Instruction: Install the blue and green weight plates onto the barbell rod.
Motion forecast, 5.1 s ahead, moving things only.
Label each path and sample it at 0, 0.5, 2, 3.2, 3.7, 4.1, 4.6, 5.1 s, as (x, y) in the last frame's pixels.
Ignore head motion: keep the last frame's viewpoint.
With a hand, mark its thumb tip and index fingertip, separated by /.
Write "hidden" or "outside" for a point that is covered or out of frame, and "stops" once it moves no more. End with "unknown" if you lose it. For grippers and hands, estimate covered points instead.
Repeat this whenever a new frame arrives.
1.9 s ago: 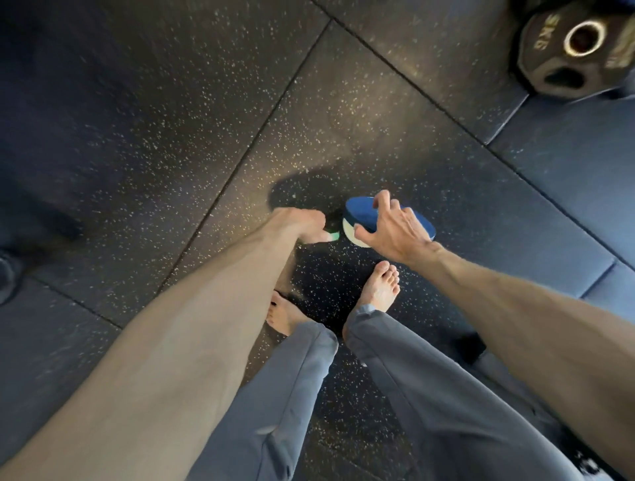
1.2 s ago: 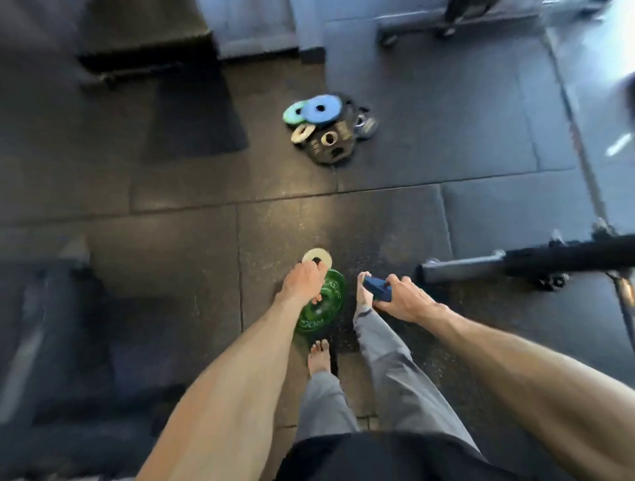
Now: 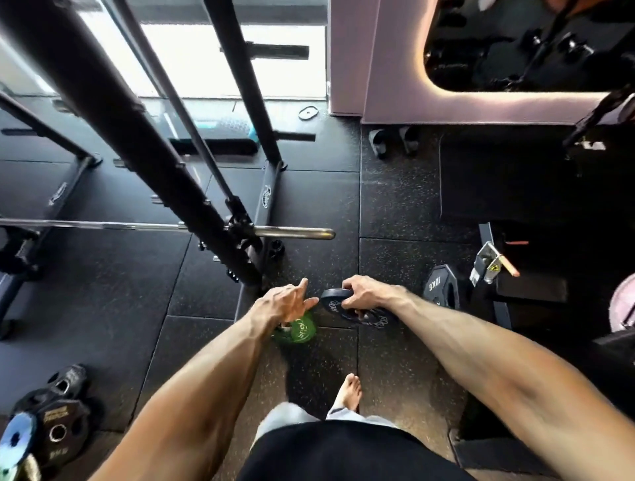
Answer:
blue weight plate: (355, 308) (364, 258) (371, 121) (296, 99) (279, 101) (260, 98) (244, 84) (241, 80)
green weight plate: (294, 325) (310, 268) (342, 132) (310, 111) (304, 114) (316, 112) (307, 102) (299, 86)
left hand: (316, 296)/(300, 281) (340, 233)/(334, 228) (361, 74)/(355, 85) (306, 37)/(306, 57) (295, 43)/(293, 67) (301, 59)/(310, 60) (287, 50)/(299, 53) (284, 29)/(297, 33)
right hand: (344, 305)/(344, 300) (356, 230)/(355, 229) (367, 65)/(373, 66) (303, 36)/(301, 35) (290, 40)/(284, 37) (271, 40)/(264, 36) (262, 25)/(259, 26) (306, 33)/(302, 32)

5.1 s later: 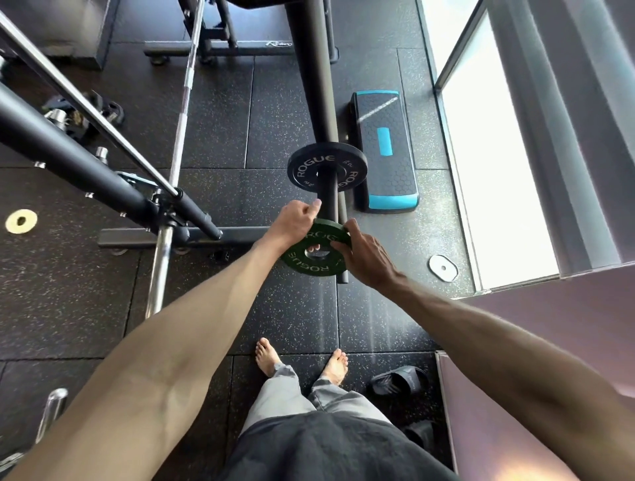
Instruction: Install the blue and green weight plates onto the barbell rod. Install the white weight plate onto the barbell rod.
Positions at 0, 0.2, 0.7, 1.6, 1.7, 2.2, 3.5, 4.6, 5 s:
green weight plate: (317, 248) (325, 248) (323, 219) (319, 188) stops
left hand: (319, 200)/(307, 224) (325, 203)/(310, 231) (315, 228)/(308, 209) (232, 267)/(226, 264) (201, 289)/(198, 287) (40, 433)/(39, 444) outside outside outside
right hand: (333, 240)/(343, 234) (338, 241)/(348, 236) (335, 219)/(342, 209) (235, 237)/(233, 232) (205, 270)/(205, 264) (83, 378)/(92, 365) outside outside (3, 215)/(18, 208)

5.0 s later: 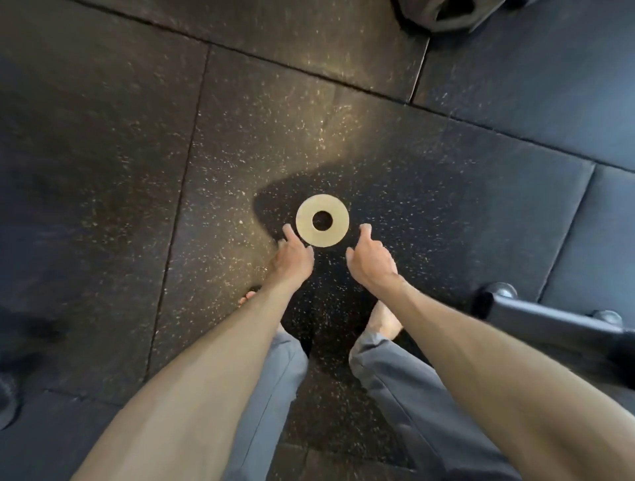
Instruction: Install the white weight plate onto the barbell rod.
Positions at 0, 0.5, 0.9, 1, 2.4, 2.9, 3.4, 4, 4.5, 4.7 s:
small white weight plate: (322, 220) (323, 220) (346, 258) (356, 271) hidden hidden hidden hidden hidden hidden
left hand: (308, 245)/(284, 225) (315, 220)/(292, 198) (342, 252)/(315, 244) (349, 265)/(319, 259) unknown
right hand: (350, 246)/(367, 223) (334, 223)/(361, 202) (366, 256)/(380, 254) (389, 269)/(395, 273) unknown

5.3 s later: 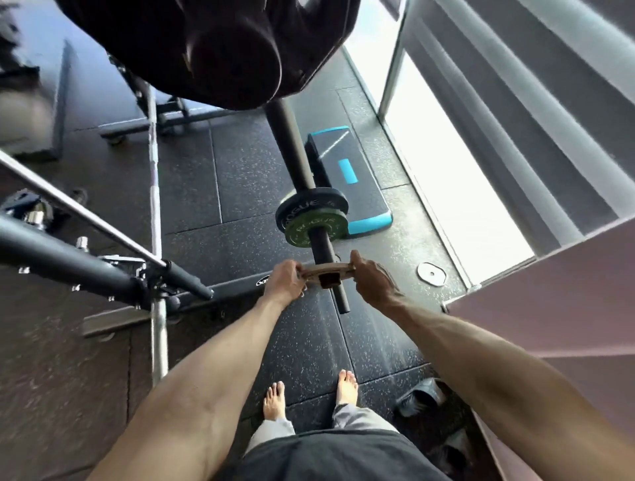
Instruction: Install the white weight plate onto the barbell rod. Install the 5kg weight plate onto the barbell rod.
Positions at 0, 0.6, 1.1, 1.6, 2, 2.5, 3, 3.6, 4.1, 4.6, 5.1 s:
small white weight plate: (326, 270) (319, 244) (319, 244) hidden hidden hidden hidden hidden hidden hidden hidden
left hand: (301, 279)/(307, 279) (278, 300)/(273, 301) (171, 455)/(171, 458) outside outside outside outside outside outside outside (19, 220)/(17, 231)
right hand: (357, 265)/(355, 266) (344, 304)/(349, 303) (204, 418)/(214, 406) outside outside outside outside outside outside (5, 202)/(17, 203) (40, 205)/(55, 210)

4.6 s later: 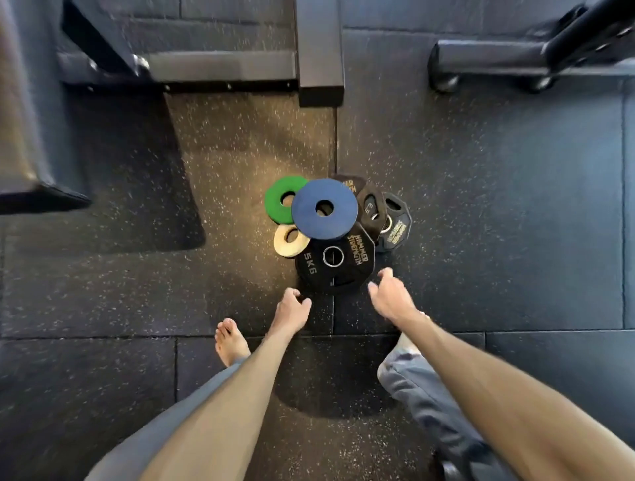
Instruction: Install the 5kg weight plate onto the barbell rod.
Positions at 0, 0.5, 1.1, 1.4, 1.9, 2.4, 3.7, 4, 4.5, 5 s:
black 5kg weight plate: (333, 257) (333, 255) (327, 256) (343, 278) (524, 80) hidden hidden hidden hidden hidden
left hand: (309, 300)/(300, 296) (312, 259)/(294, 266) (299, 255)/(292, 272) (309, 283)/(295, 302) (380, 25)/(309, 142) unknown
right hand: (372, 284)/(381, 279) (357, 242)/(370, 249) (358, 241)/(365, 258) (382, 259)/(394, 273) outside unknown

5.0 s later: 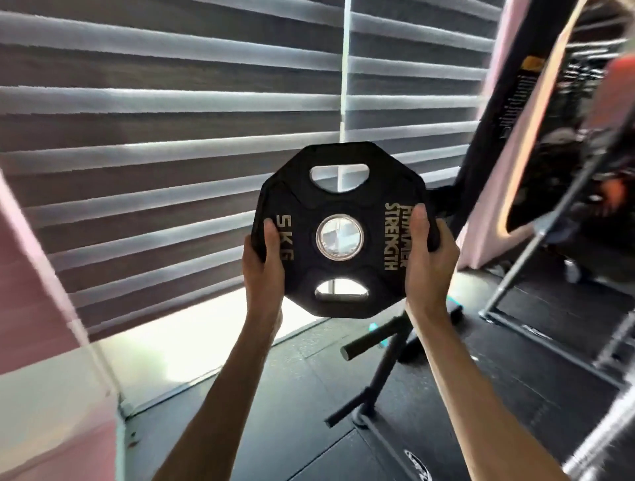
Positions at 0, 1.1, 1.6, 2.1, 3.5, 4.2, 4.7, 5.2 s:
black 5kg weight plate: (339, 236) (382, 218) (409, 216) (429, 209) hidden hidden hidden hidden
left hand: (272, 223)/(280, 220) (349, 200)/(350, 203) (375, 203)/(382, 202) (394, 196)/(399, 195) outside outside outside outside
right hand: (420, 209)/(407, 229) (432, 215)/(428, 226) (447, 207)/(460, 213) (462, 202)/(475, 215) outside outside outside outside

